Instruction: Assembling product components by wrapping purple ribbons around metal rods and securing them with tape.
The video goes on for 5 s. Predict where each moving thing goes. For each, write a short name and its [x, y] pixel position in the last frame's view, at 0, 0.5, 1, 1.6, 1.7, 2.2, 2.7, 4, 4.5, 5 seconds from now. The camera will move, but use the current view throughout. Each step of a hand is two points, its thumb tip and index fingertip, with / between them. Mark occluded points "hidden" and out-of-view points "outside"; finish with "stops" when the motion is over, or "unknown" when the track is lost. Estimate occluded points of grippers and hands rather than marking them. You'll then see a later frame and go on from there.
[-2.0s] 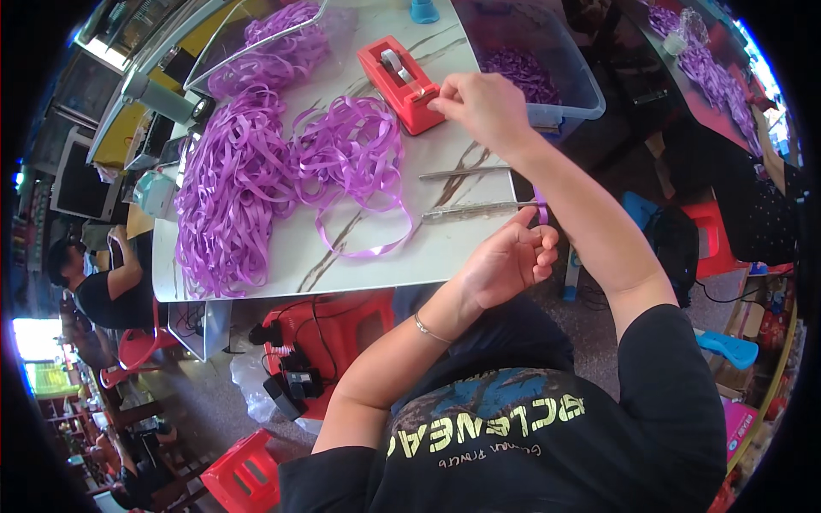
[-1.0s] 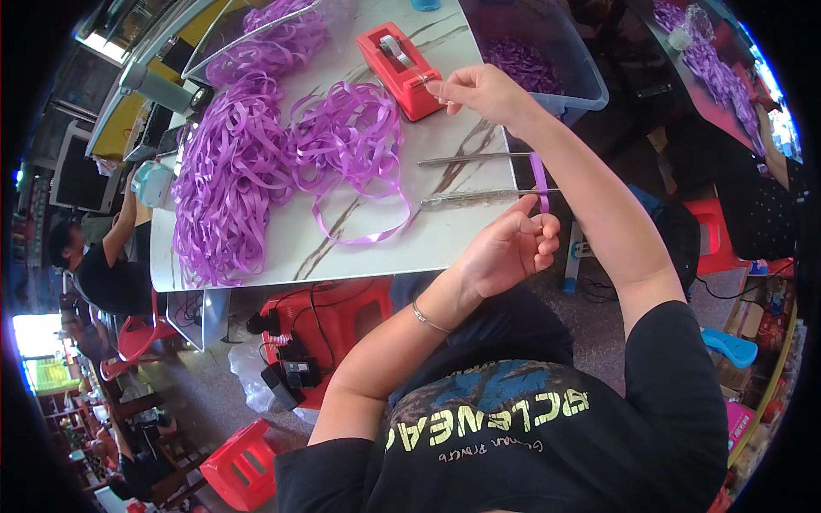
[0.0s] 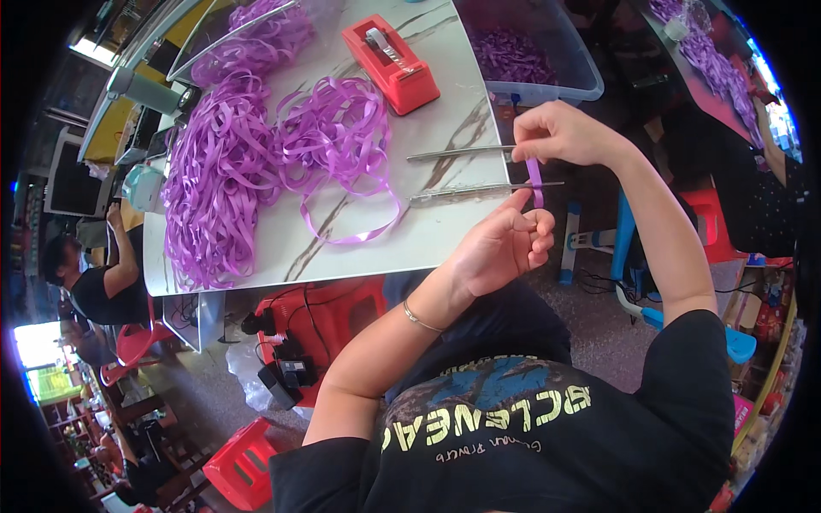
left hand: [531, 223]/[537, 186] [532, 213]/[541, 204] [531, 220]/[548, 191] [531, 221]/[546, 194] [530, 220]/[546, 195] [530, 220]/[546, 192] [531, 223]/[540, 185] [529, 224]/[544, 196] stops
right hand: [515, 155]/[532, 154] [531, 170]/[548, 158] [533, 151]/[515, 157] [526, 164]/[514, 170] [532, 163]/[524, 171] [539, 155]/[538, 173] [538, 158]/[546, 170] [519, 170]/[511, 185] [543, 157]/[531, 176] [538, 166]/[535, 175]

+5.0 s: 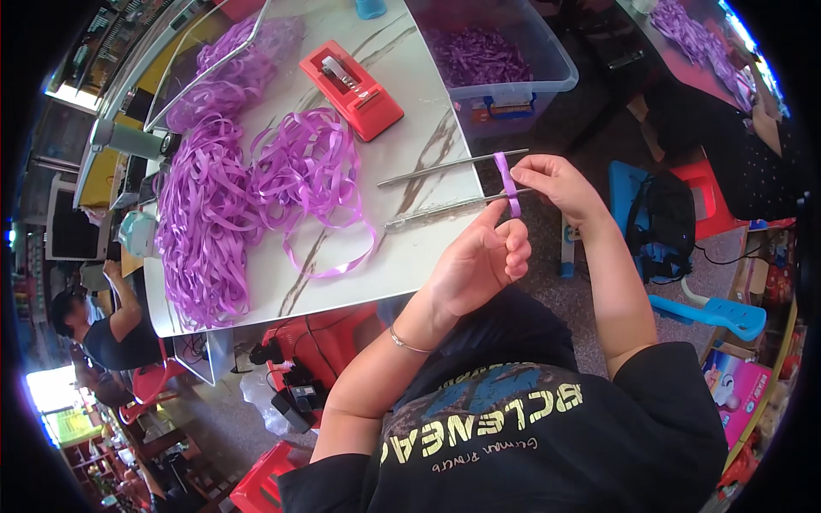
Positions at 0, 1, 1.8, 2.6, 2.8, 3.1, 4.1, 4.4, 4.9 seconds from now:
purple ribbon: [508, 183] [508, 184] [570, 167] [561, 212] [556, 218] [535, 81] hidden hidden hidden
purple ribbon: hidden hidden hidden [109, 180] [143, 168] [278, 348] [480, 243] [511, 270] [569, 234]
left hand: [505, 236]/[514, 208] [503, 233]/[519, 208] [274, 227]/[284, 214] unknown
right hand: [513, 171]/[512, 180] [503, 177]/[486, 175] [571, 154]/[555, 156] [561, 210]/[554, 207] [555, 214]/[549, 212] [537, 92]/[529, 82] [601, 201]/[578, 204] [585, 213]/[573, 206] [564, 210]/[563, 202]

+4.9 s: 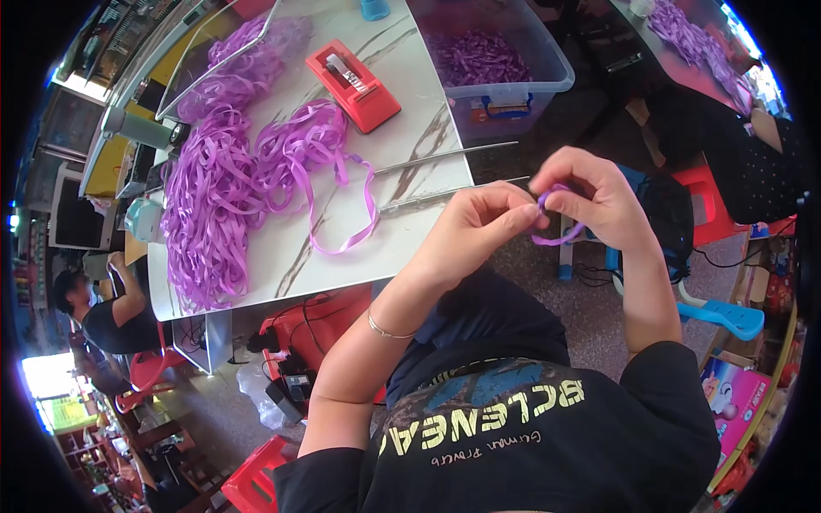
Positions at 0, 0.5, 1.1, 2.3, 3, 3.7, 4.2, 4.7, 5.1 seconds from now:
purple ribbon: [554, 218] [521, 215] [532, 205] [498, 214] [523, 221] [494, 151] [492, 173] [504, 225] [513, 256]
left hand: [534, 215]/[543, 221] [522, 179]/[528, 190] [444, 186]/[444, 207] [491, 206]/[491, 224] [513, 217]/[510, 222] [480, 134]/[477, 133] [491, 142]/[483, 145] [485, 140]/[479, 140] [482, 135]/[476, 137]
right hand: [548, 194]/[548, 187] [511, 262]/[498, 257] [599, 238]/[598, 226] [515, 215]/[512, 209] [545, 215]/[537, 229] [509, 162]/[502, 167] [501, 172]/[493, 174] [522, 318]/[516, 314] [530, 371]/[520, 366]

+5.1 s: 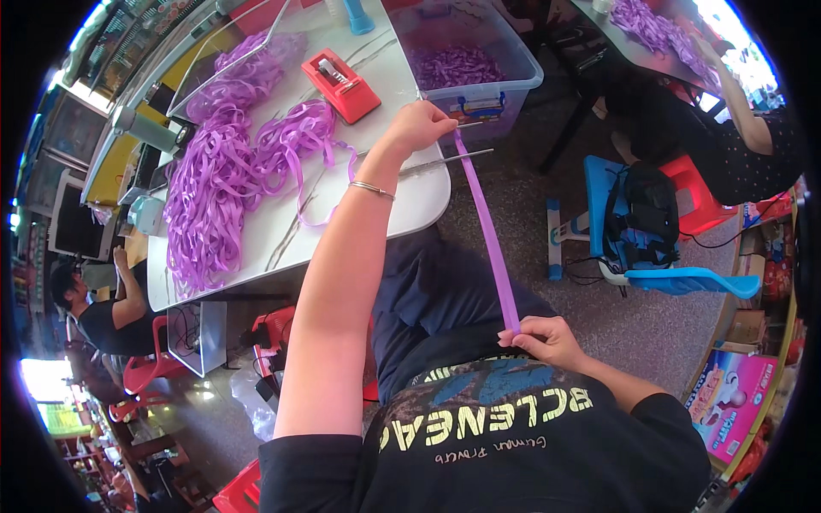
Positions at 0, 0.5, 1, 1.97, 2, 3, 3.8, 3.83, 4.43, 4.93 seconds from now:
purple ribbon: [488, 228] [508, 230] [445, 78] [479, 187] [478, 185] [466, 156] [463, 148] stops
left hand: [453, 126]/[449, 129] [455, 127]/[446, 131] [453, 134]/[448, 137] [452, 134]/[450, 136] [450, 135]/[449, 136] [461, 136]/[451, 133] [444, 168]/[473, 179] [447, 169]/[477, 181] [464, 183]/[470, 168] [464, 184]/[477, 163]
right hand: [514, 341]/[504, 337] [571, 339]/[541, 327] outside [509, 259]/[494, 250] [509, 253]/[492, 241] [471, 174]/[466, 177] [474, 173]/[470, 183] [473, 173]/[470, 183] [480, 104]/[478, 121] [341, 80]/[349, 87]

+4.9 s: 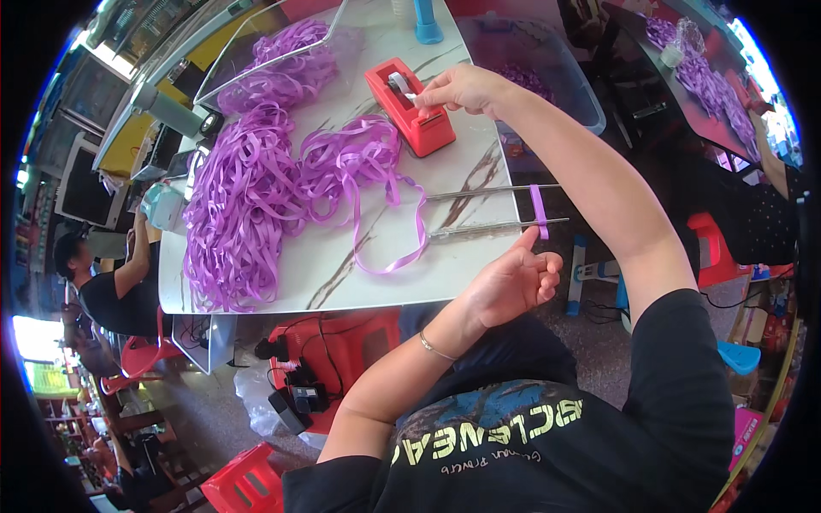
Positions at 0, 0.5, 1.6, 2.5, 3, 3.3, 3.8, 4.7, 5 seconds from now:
right hand: [415, 101]/[421, 109] [438, 136]/[439, 139] [534, 207]/[546, 204] [534, 196]/[519, 198] [536, 203]/[525, 210] [549, 196]/[535, 208] [542, 202]/[537, 213] [568, 189]/[551, 212] [542, 200]/[546, 210]

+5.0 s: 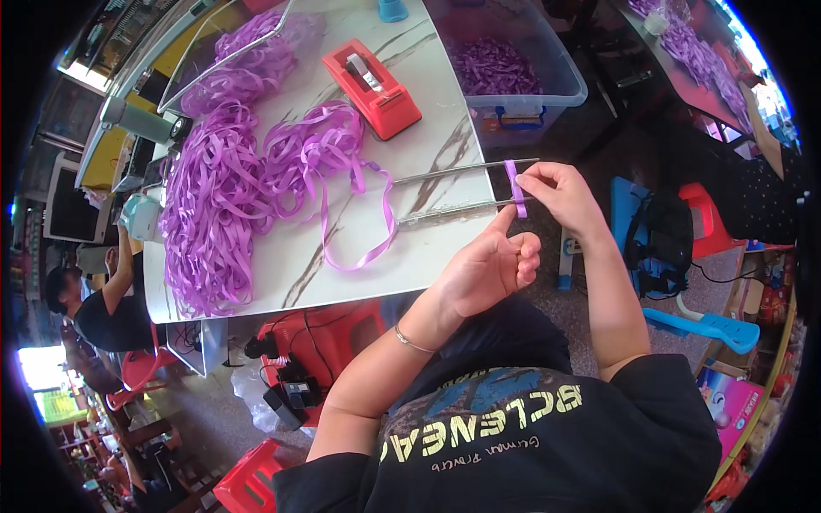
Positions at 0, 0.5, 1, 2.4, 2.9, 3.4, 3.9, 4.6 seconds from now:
purple ribbon: [358, 226] [358, 226] [358, 226] [180, 269] [574, 295] [550, 245] [552, 232] [567, 220]
left hand: [516, 246]/[522, 205] [513, 241]/[526, 209] [520, 259]/[536, 222] unknown
right hand: [519, 176]/[524, 186] [498, 191]/[482, 192] [514, 174]/[502, 176] [526, 30]/[509, 19] [562, 240]/[533, 185] [564, 223]/[558, 216] [569, 212]/[565, 200] [573, 191]/[565, 184]

